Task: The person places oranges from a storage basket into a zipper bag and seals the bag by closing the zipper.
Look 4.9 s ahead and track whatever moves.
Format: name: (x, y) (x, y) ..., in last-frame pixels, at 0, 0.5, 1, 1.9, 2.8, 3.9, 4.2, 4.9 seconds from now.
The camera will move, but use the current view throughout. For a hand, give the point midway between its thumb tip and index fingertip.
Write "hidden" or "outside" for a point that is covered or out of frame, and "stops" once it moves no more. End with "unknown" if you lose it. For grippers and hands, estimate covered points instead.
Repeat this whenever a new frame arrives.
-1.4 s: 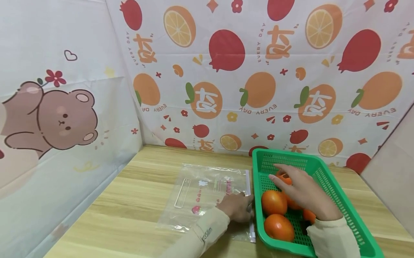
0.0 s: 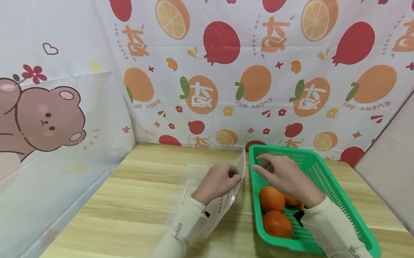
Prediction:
clear plastic zipper bag: (210, 199) (215, 198) (218, 197) (212, 199) (212, 195) (210, 196) stops
orange: (291, 196) (291, 196) (291, 196) (291, 196) (291, 196) (286, 189) (285, 188) (289, 178)
left hand: (229, 180) (226, 176) (222, 170) (193, 164) (215, 168) stops
right hand: (244, 165) (231, 160) (230, 166) (242, 170) (254, 159) (270, 193) (270, 192) (275, 180)

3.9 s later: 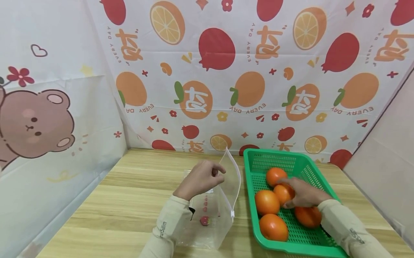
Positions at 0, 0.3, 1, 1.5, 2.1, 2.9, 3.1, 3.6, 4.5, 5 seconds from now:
orange: (284, 194) (283, 193) (287, 182) (281, 171) (262, 164) (238, 159) (235, 161) (232, 164) (231, 174) (228, 181)
left hand: (212, 177) (212, 176) (211, 176) (212, 176) (213, 177) (214, 176) (213, 176) (210, 176) (214, 170) (216, 170)
right hand: (267, 198) (267, 197) (272, 185) (266, 171) (249, 163) (227, 159) (225, 160) (223, 163) (219, 174) (214, 182)

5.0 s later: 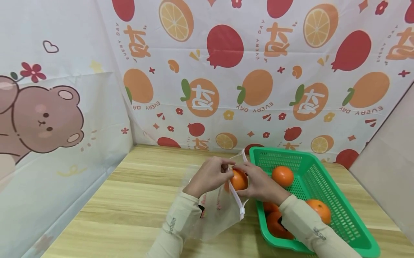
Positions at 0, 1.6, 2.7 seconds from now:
orange: (237, 181) hidden (220, 191)

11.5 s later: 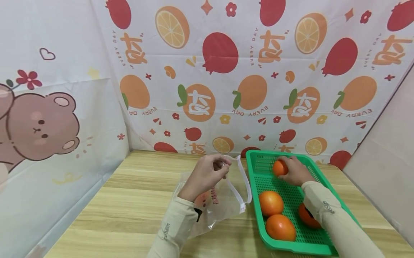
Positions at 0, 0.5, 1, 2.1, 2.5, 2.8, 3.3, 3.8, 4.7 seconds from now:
orange: (283, 168) (280, 160) (261, 157) (241, 167) (239, 170) (238, 171) (238, 179) (235, 190) (224, 190)
right hand: (267, 169) (265, 159) (247, 156) (229, 167) (226, 170) (225, 172) (226, 178) (219, 188) (211, 193)

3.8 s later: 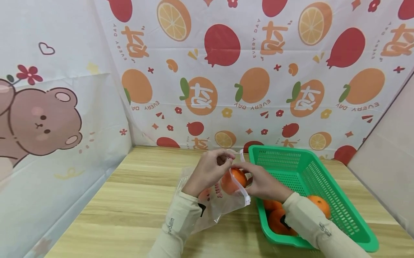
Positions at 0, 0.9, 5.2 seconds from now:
orange: (234, 181) (224, 183) (209, 201)
right hand: (220, 180) (212, 185) unknown

